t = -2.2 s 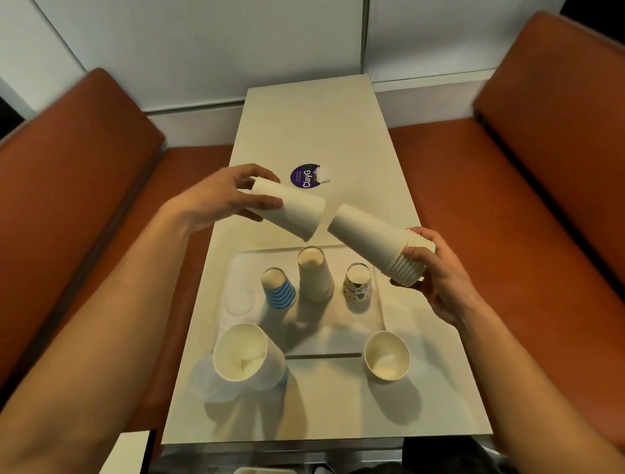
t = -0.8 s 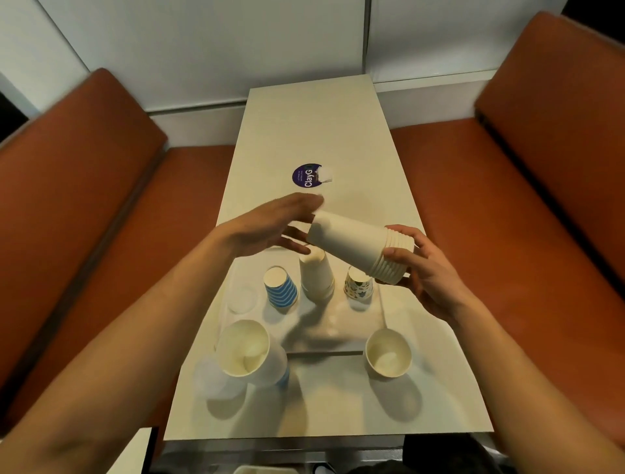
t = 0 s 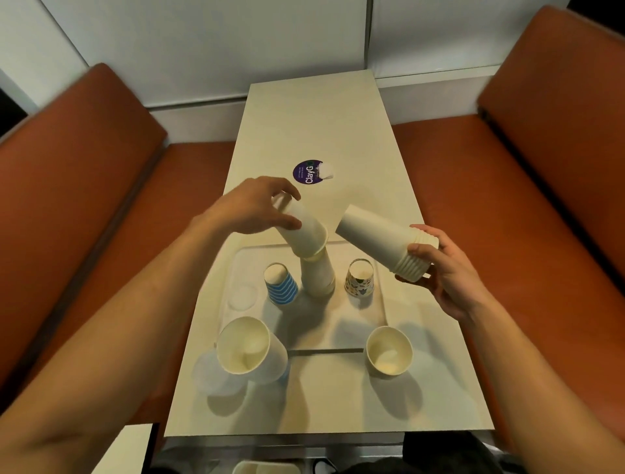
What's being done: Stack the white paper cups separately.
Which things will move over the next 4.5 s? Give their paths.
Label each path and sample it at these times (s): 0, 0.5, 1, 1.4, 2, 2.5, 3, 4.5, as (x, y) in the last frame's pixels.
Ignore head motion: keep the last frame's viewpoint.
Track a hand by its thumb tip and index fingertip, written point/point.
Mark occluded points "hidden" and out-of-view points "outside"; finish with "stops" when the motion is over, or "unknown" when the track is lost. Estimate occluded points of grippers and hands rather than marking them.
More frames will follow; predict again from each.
stack of white paper cups: (387, 243) (381, 247) (373, 249) (363, 259) (390, 244) (380, 249) (362, 246) (371, 237)
white paper cup: (301, 226) (319, 268) (319, 273) (319, 273) (319, 273) hidden hidden hidden
white paper cup: (375, 237) (370, 242) (362, 245) (343, 252) (302, 233) (320, 270) (316, 268) hidden
white paper cup: hidden hidden hidden hidden (379, 239) (371, 245) (349, 242) (317, 265)
left hand: (299, 222)/(299, 195) (326, 266)/(328, 236) (328, 250)/(321, 201) (334, 238)/(334, 227) (306, 228)/(302, 205) (329, 268)/(329, 242) (323, 237)/(326, 190) (331, 263)/(327, 216)
right hand: (408, 249)/(409, 229) (402, 252)/(401, 233) (393, 255)/(396, 235) (384, 259)/(379, 237) (411, 245)/(414, 229) (399, 251)/(402, 232) (387, 249)/(385, 226) (397, 235)/(394, 219)

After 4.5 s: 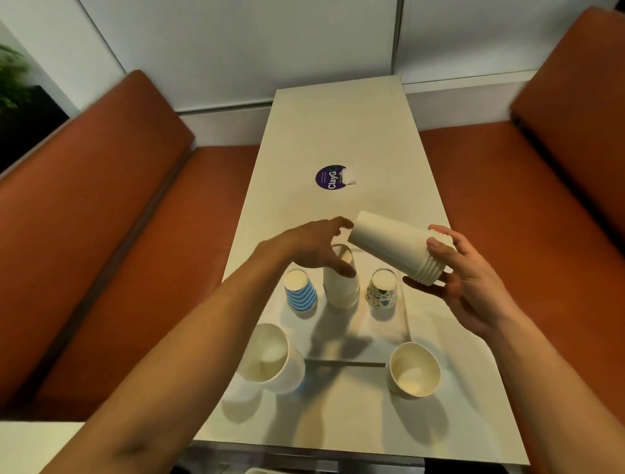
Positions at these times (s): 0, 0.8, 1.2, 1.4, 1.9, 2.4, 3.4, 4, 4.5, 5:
stack of white paper cups: (398, 246) (410, 230) (401, 229) (397, 230) (381, 244) (402, 240) (399, 230) (391, 235) (413, 220) (410, 219)
white paper cup: (390, 242) (312, 224) (337, 255) (339, 269) (334, 270) (334, 270) hidden hidden hidden hidden
white paper cup: hidden (402, 226) (394, 227) (390, 227) (368, 241) (340, 226) (341, 270) (338, 267) (338, 267) hidden
white paper cup: hidden hidden hidden hidden hidden hidden (395, 228) (377, 230) (319, 205) (337, 253)
left hand: (354, 272)/(351, 223) (304, 208)/(295, 192) (346, 255)/(342, 224) (348, 273)/(350, 242) (345, 244)/(347, 203) (316, 211)/(319, 198) (354, 268)/(353, 240) (351, 229)/(349, 196) (309, 197)/(300, 172) (344, 259)/(345, 225)
right hand: (428, 245)/(424, 228) (436, 238)/(436, 220) (428, 236)/(428, 219) (423, 236)/(424, 218) (409, 245)/(402, 225) (418, 237)/(407, 220) (433, 235)/(433, 219) (420, 233)/(413, 213) (445, 227)/(439, 214) (436, 231)/(433, 223)

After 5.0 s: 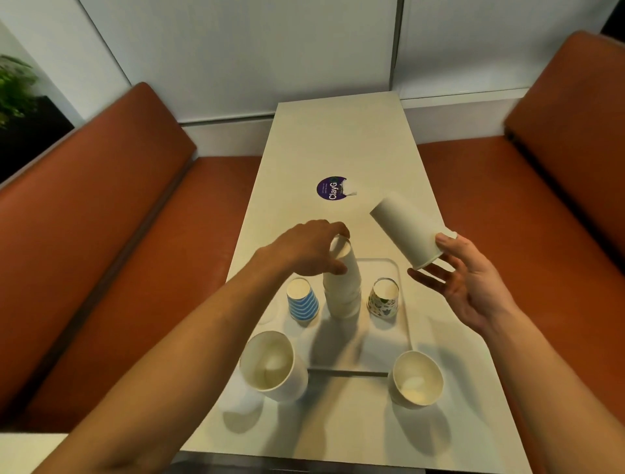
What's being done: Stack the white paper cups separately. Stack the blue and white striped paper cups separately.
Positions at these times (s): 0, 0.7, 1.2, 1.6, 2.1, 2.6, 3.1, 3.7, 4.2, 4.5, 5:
stack of white paper cups: (412, 230) (383, 227) (341, 240) (342, 267) (338, 273) stops
white paper cup: (342, 262) (340, 283) (340, 283) hidden hidden hidden hidden hidden hidden hidden hidden
stack of blue and white striped cups: (274, 366) (274, 366) (274, 366) (274, 366) (274, 366) (274, 366) (284, 365) (273, 314) (303, 273) (361, 235) (412, 227)
blue and white striped cup: hidden hidden hidden hidden hidden hidden hidden (264, 417) (286, 416) (295, 373) (290, 292)
blue and white striped cup: hidden hidden hidden hidden hidden hidden hidden hidden hidden (350, 310) (395, 293)
left hand: (347, 268)/(348, 235) (343, 233)/(341, 202) (330, 212)/(330, 211) (337, 248)/(335, 249) (216, 238)/(239, 236) (272, 431)/(270, 414) (299, 395)/(286, 377) (312, 376)/(280, 339) (329, 374)/(307, 327) (313, 378)/(285, 333) (293, 295)/(276, 264)
right hand: (437, 241)/(435, 234) (386, 257)/(384, 234) (337, 272)/(351, 225) (342, 296)/(353, 255) (332, 278)/(355, 234) (279, 418)/(307, 344) (267, 414)/(284, 359) (259, 373)/(278, 323) (295, 340)/(294, 291) (335, 293)/(344, 235) (393, 277)/(391, 227)

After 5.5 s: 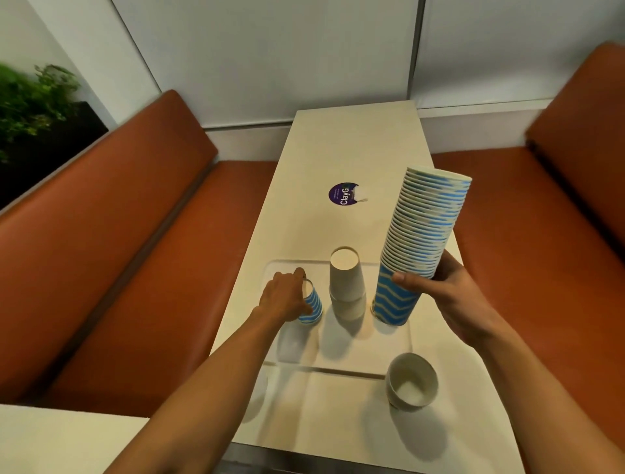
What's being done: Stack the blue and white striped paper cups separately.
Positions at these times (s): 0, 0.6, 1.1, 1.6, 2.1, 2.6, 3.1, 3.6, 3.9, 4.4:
stack of blue and white striped cups: (419, 245) (387, 270) (380, 262) (412, 262) (407, 262) (402, 266) (379, 273) (413, 248) (404, 259) (395, 265)
blue and white striped cup: (310, 301) (287, 328) (287, 328) (287, 328) hidden hidden hidden hidden hidden hidden
blue and white striped cup: (396, 298) (345, 334) (311, 340) (267, 298) (303, 300) (302, 307) (302, 307) (302, 307) (302, 307) hidden
blue and white striped cup: hidden hidden hidden (368, 303) (368, 302) (365, 306) (330, 306) (276, 290) (276, 285) (303, 288)
blue and white striped cup: hidden hidden hidden hidden hidden hidden hidden (357, 276) (355, 290) (352, 297)
left hand: (311, 308)/(300, 278) (316, 295)/(309, 281) (297, 320)/(326, 325) (275, 299)/(255, 277) (307, 300)/(299, 270) (300, 307)/(292, 262) (329, 320)/(328, 288) (275, 300)/(275, 279) (275, 295)/(263, 265) (299, 295)/(287, 265)
right hand: (400, 281)/(402, 242) (368, 311)/(368, 261) (349, 294)/(352, 265) (386, 285)/(394, 251) (385, 284)/(392, 253) (382, 290)/(390, 256) (356, 296)/(362, 265) (384, 271)/(393, 245) (380, 283)/(388, 254) (370, 289)/(382, 261)

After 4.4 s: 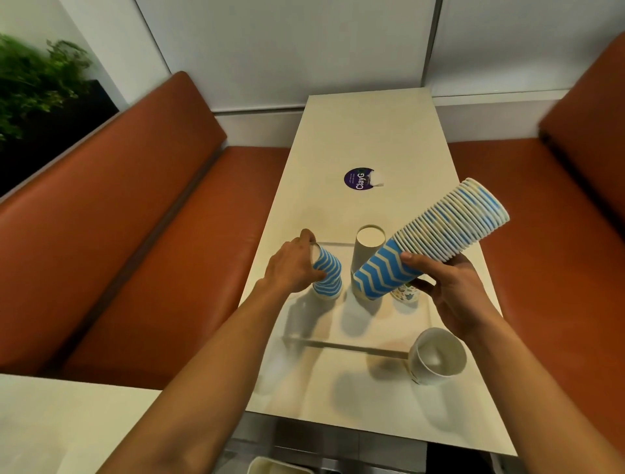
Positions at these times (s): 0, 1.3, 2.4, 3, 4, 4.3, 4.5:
stack of blue and white striped cups: (432, 238) (405, 237) (450, 237) (438, 243) (412, 236) (447, 216) (451, 226)
blue and white striped cup: (385, 271) (349, 280) (328, 272) (330, 271) (324, 281) stops
blue and white striped cup: hidden hidden (406, 266) (396, 270) (346, 287) (297, 251) (305, 249)
left hand: (323, 273)/(311, 244) (348, 277)/(345, 261) (330, 273)/(321, 244) (332, 280)/(324, 245) (335, 278)/(342, 272) (297, 247)/(284, 243) (310, 248)/(290, 229)
right hand: (406, 261)/(413, 237) (385, 256)/(387, 234) (430, 257)/(432, 234) (423, 258)/(422, 240) (388, 256)/(391, 235) (426, 230)/(432, 211) (435, 232)/(438, 219)

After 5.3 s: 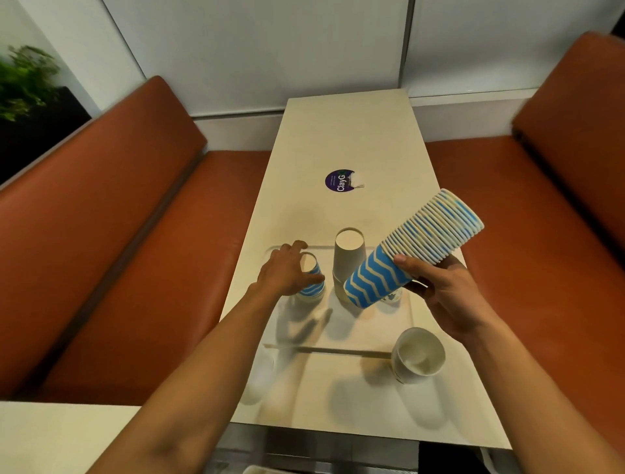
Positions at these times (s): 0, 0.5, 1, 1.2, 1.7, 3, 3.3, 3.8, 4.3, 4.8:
stack of blue and white striped cups: (414, 248) (382, 255) (364, 264) (367, 263) (408, 231) (430, 251) (427, 253) (395, 261) (383, 244) (394, 249)
blue and white striped cup: (311, 275) (289, 285) (289, 285) (289, 285) (289, 285) hidden hidden hidden hidden hidden
small bunch of blue and white striped cups: (375, 279) (338, 297) (317, 329) (320, 331) (299, 327) (316, 276) (315, 278) (295, 291) stops
blue and white striped cup: hidden hidden hidden hidden (363, 263) (393, 283) (389, 285) (355, 292) (308, 293) (280, 257)
left hand: (322, 275)/(304, 246) (333, 270)/(327, 255) (344, 275)/(340, 264) (336, 279)/(341, 261) (316, 280)/(315, 284) (321, 287)/(310, 256) (328, 281)/(318, 239) (330, 275)/(327, 241) (291, 295)/(301, 291) (288, 255)/(259, 242)
right hand: (400, 265)/(403, 241) (377, 269)/(376, 245) (359, 291)/(357, 252) (353, 286)/(358, 254) (394, 251)/(394, 230) (425, 261)/(420, 242) (424, 267)/(420, 243) (389, 283)/(388, 250) (364, 266)/(370, 246) (385, 267)/(391, 241)

